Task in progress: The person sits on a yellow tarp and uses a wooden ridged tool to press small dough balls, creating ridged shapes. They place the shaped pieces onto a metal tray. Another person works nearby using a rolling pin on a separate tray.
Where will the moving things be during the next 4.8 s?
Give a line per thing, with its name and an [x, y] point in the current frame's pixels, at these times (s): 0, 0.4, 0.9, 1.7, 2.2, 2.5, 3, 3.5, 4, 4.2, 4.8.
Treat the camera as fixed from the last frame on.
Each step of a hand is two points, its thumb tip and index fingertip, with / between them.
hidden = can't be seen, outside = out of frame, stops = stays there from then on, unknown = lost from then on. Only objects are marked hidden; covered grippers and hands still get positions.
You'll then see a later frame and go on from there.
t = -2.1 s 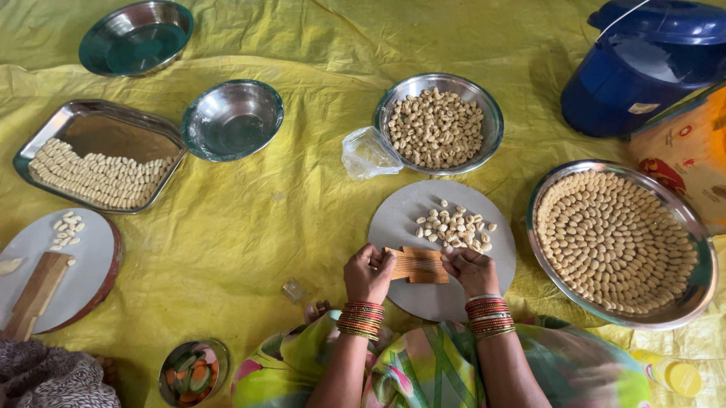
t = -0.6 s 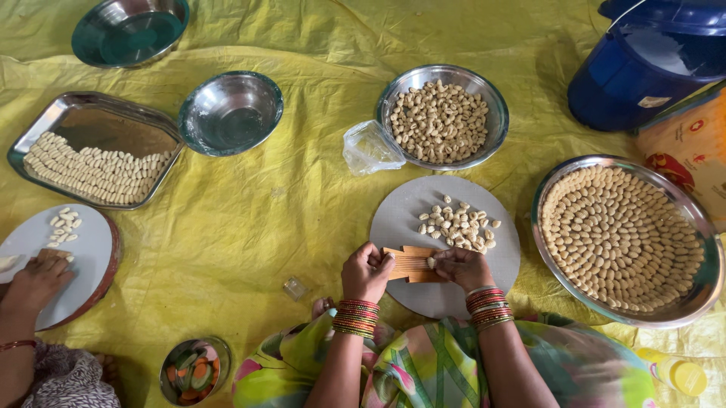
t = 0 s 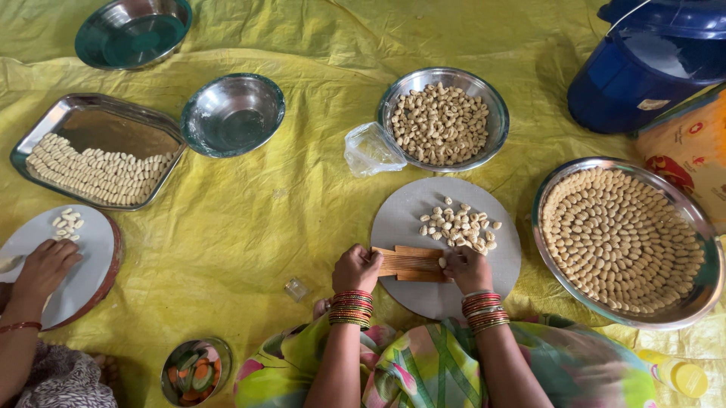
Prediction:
large lump of dough: hidden hidden [394, 270] [402, 284] [393, 282] [390, 279] [366, 253] hidden hidden hidden [373, 254]
small dough piece: [442, 262] [460, 247] hidden hidden hidden hidden hidden hidden hidden hidden hidden
small dough piece: hidden hidden hidden hidden hidden [440, 241] [446, 241] [446, 243] [441, 253] [435, 254] [427, 259]
left hand: [379, 254]/[370, 263] [380, 245]/[368, 238] [385, 238]/[400, 238] [415, 263]/[412, 278] [408, 265]/[412, 257] [394, 247]/[404, 264] [378, 245]/[373, 252] [374, 251]/[357, 241] [379, 254]/[368, 260] [386, 246]/[374, 254] [395, 247]/[382, 257]
right hand: [446, 255]/[447, 257] [473, 235]/[473, 229] [406, 280]/[399, 258] [419, 272]/[418, 264] [442, 246]/[446, 242] [445, 248]/[444, 243] [450, 243]/[445, 244] [447, 243]/[442, 242] [443, 255]/[441, 251] [442, 251]/[438, 249] [434, 259]/[432, 257]

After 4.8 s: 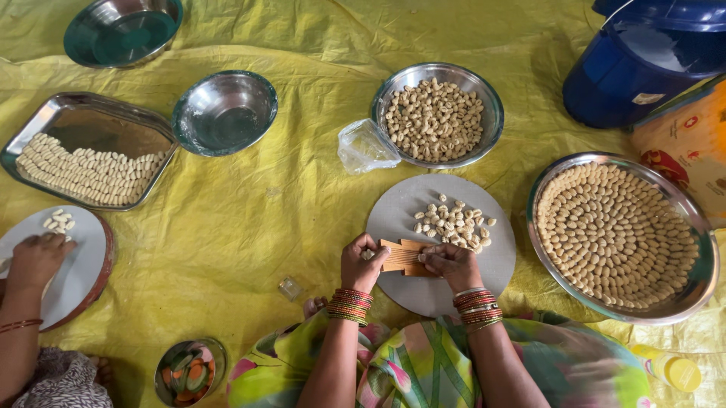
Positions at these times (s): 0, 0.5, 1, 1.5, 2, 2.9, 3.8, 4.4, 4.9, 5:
large lump of dough: [366, 254] [364, 255] [354, 253] hidden hidden [393, 269] [395, 282] [401, 272] [400, 278] [396, 276]
small dough piece: [422, 257] [429, 258] [432, 258] [441, 259] [445, 261] hidden hidden hidden hidden hidden
left hand: [389, 247]/[376, 257] [383, 248]/[374, 256] [374, 248]/[365, 256] [368, 250]/[359, 261] [364, 259]/[355, 258] [396, 244]/[401, 240] [403, 253]/[402, 273] [405, 253]/[409, 262] [408, 264]/[415, 261] [403, 255]/[412, 258]
right hand: [428, 257]/[427, 255] [436, 256]/[435, 253] [440, 258]/[439, 255] [449, 259]/[447, 255] [447, 252]/[454, 254] [404, 273]/[399, 256] [403, 276]/[402, 265] [425, 257]/[417, 247] [449, 241]/[450, 234] [455, 240]/[456, 235]

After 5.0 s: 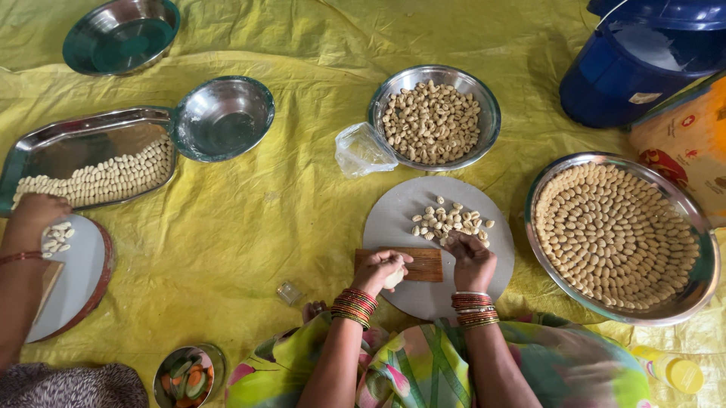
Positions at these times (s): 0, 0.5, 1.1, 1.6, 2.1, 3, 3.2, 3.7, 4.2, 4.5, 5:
large lump of dough: [394, 278] hidden hidden hidden [366, 257] hidden hidden hidden hidden hidden hidden
small dough piece: hidden [460, 236] [451, 237] [453, 236] [455, 235] [411, 261] [411, 261] [419, 260] [428, 259] [431, 259] hidden
left hand: [401, 256]/[410, 260] [375, 246]/[372, 261] [371, 257]/[353, 255] [369, 257]/[351, 257] [383, 245]/[370, 259] [386, 245]/[375, 255] [386, 244]/[374, 255] [384, 246]/[372, 257] [383, 246]/[371, 258] [373, 248]/[363, 256] [367, 256]/[356, 260]
right hand: [453, 241]/[454, 236] [462, 235]/[464, 232] [454, 238]/[456, 237] [458, 251]/[458, 231] [457, 238]/[457, 233] [415, 262]/[412, 256] [415, 261]/[413, 255] [426, 260]/[424, 254] [436, 258]/[435, 254] [441, 259]/[439, 257] [432, 256]/[437, 251]

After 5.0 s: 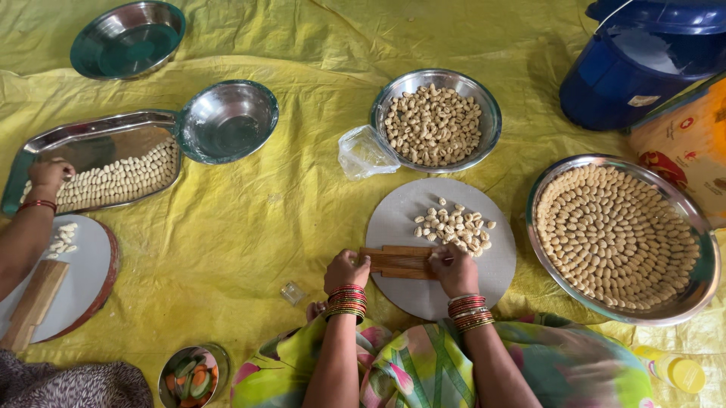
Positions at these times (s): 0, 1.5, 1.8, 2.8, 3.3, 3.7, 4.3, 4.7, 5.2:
large lump of dough: hidden [397, 279] [398, 277] [386, 268] [379, 264] [370, 254] stops
small dough piece: hidden hidden hidden hidden [445, 241] [436, 243] [431, 248] [417, 252] [410, 258]
left hand: [368, 257]/[357, 261] [405, 253]/[410, 267] [407, 257]/[408, 267] [386, 240]/[379, 264] [398, 258]/[397, 247] [385, 246]/[387, 238] [369, 258]/[355, 250] [380, 244]/[369, 238] [386, 248]/[375, 245]
right hand: [433, 257]/[438, 252] [409, 268]/[409, 256] [416, 261]/[416, 250] [451, 240]/[447, 235] [446, 240]/[447, 239] [439, 242]/[442, 235] [431, 249]/[430, 245] [421, 253]/[417, 248] [411, 260]/[414, 253]

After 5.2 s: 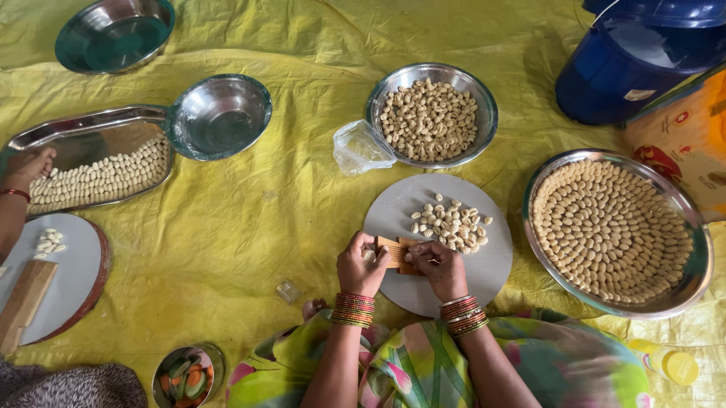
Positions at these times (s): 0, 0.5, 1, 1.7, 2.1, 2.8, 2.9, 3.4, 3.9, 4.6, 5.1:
large lump of dough: [369, 256] [366, 256] [364, 257] [355, 257] [368, 264] [389, 274] stops
small dough piece: [410, 257] [415, 257] [423, 257] [433, 258] hidden hidden hidden hidden hidden hidden hidden
left hand: [385, 248]/[374, 245] [382, 249]/[372, 247] [381, 251]/[369, 249] [369, 252]/[359, 248] [360, 258]/[354, 251] [385, 240]/[396, 245] [396, 244]/[400, 240] [402, 249]/[415, 256] [402, 257]/[405, 264] [401, 246]/[403, 252] [398, 247]/[404, 255]
right hand: [411, 260]/[413, 252] [419, 259]/[421, 253] [430, 259]/[430, 253] [444, 256]/[442, 251] [431, 255]/[435, 248] [397, 281]/[391, 257] [399, 277]/[393, 258] [409, 264]/[404, 256] [457, 239]/[456, 235] [421, 254]/[418, 247] [408, 268]/[405, 251]

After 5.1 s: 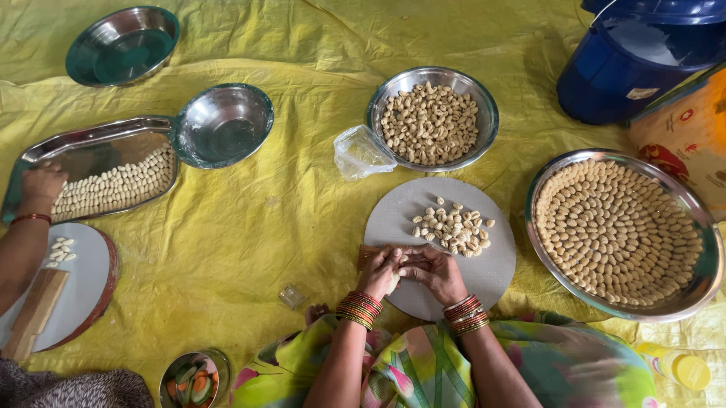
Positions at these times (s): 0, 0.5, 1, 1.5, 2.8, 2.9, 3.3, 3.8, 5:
large lump of dough: [392, 280] [392, 280] [392, 283] [387, 277] hidden hidden hidden hidden [362, 258]
small dough piece: [417, 251] [420, 249] [423, 248] [429, 240] [434, 243] [436, 242] [437, 245] [412, 259] [422, 258]
left hand: [397, 249]/[404, 257] [400, 256]/[400, 264] [402, 262]/[399, 269] [392, 254]/[396, 259] [359, 254]/[347, 245] [362, 253]/[347, 245] [371, 244]/[363, 256] [383, 244]/[373, 257] [383, 245]/[373, 257]
right hand: [407, 271]/[403, 253] [410, 265]/[411, 255] [426, 250]/[428, 244] [436, 247]/[435, 242] [438, 242]/[434, 240] [437, 242]/[433, 239] [439, 245]/[440, 242] [416, 261]/[414, 256] [430, 259]/[430, 254]

